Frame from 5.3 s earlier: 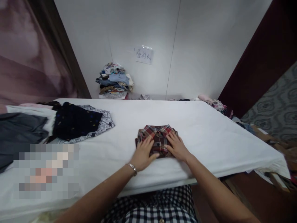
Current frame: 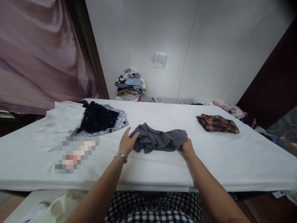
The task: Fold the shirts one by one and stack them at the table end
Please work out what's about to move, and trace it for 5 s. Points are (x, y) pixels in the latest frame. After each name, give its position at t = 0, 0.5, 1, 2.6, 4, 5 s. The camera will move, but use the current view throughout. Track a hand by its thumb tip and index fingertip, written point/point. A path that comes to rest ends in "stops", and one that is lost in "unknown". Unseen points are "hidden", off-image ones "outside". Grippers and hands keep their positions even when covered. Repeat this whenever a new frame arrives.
gray long-sleeved shirt: (159, 139) (160, 138) (153, 138) (163, 138) (155, 149) (154, 138)
left hand: (138, 133)/(132, 127) (132, 121)/(133, 121) (113, 134)/(113, 138) unknown
right hand: (178, 138)/(177, 135) (192, 128)/(192, 126) (192, 132)/(193, 130) (197, 131)/(197, 131) (179, 132)/(177, 127) (183, 156)/(178, 149)

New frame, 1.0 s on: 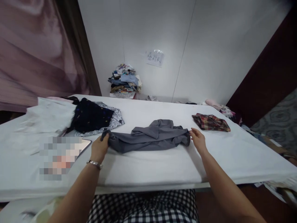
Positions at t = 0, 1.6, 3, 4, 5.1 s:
gray long-sleeved shirt: (151, 138) (160, 138) (153, 149) (152, 138) (156, 136)
right hand: (190, 131)/(190, 129) (194, 130)/(194, 130) (176, 131)/(174, 126) (181, 155)/(177, 148) (222, 160)/(217, 160)

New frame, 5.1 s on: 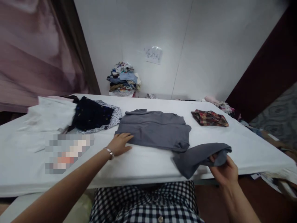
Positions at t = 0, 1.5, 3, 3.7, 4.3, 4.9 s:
gray long-sleeved shirt: (155, 132) (148, 127) (151, 136) (149, 137) (149, 137) (149, 134)
left hand: (131, 145)/(134, 137) (119, 127)/(116, 125) (116, 137)/(116, 134) (116, 136)/(116, 136) (117, 136)/(116, 135) (150, 133)/(149, 128)
right hand: (219, 153)/(214, 153) (181, 131)/(182, 126) (196, 149)/(192, 149) (179, 115)/(181, 116) unknown

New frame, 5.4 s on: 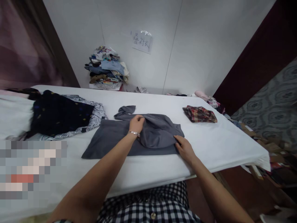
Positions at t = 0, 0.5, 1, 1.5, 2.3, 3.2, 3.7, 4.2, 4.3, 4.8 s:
left hand: (142, 120)/(143, 120) (107, 134)/(99, 131) (121, 134)/(117, 133) (89, 134)/(88, 135) unknown
right hand: (177, 143)/(172, 136) (180, 142)/(175, 136) (174, 142)/(168, 137) (179, 139)/(177, 134) (178, 142)/(175, 136) (181, 138)/(179, 134) (181, 141)/(179, 143) (179, 140)/(175, 139) (174, 134)/(172, 133) (172, 130)/(172, 133)

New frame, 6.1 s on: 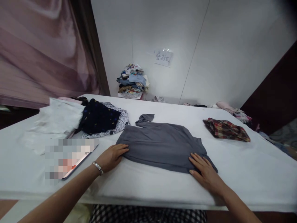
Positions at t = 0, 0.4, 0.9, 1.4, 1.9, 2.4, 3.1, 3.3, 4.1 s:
gray long-sleeved shirt: (161, 146) (162, 148) (160, 150) (157, 149) (158, 149) (158, 148) (160, 150) (161, 153) (158, 152)
left hand: (119, 157)/(129, 151) (134, 144)/(134, 139) (133, 152)/(133, 143) (133, 152)/(133, 143) (131, 133)/(131, 128) (131, 128)/(134, 128) (130, 129)/(133, 130) (128, 140)/(131, 143) (141, 151)/(140, 140)
right hand: (191, 170)/(188, 159) (179, 141)/(176, 140) (151, 124)/(151, 123) (165, 107)/(166, 105) (185, 129)/(187, 129) (186, 126)/(185, 127) (185, 124)/(185, 126) (188, 139)/(188, 140) (172, 122)/(174, 125)

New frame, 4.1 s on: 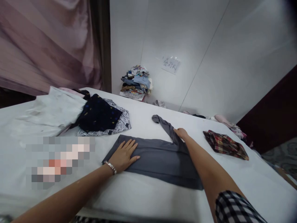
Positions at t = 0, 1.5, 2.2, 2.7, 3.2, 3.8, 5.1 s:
left hand: (139, 156)/(139, 144) (178, 158)/(177, 157) (150, 159)/(147, 151) (134, 156)/(136, 153) (123, 136)/(128, 129) (109, 142)/(113, 139) (102, 175)/(107, 168)
right hand: (174, 129)/(175, 132) (177, 192)/(172, 192) (195, 149)/(188, 146) (195, 162)/(189, 154) (191, 160)/(187, 159) (193, 162)/(190, 155) (195, 166)/(193, 160)

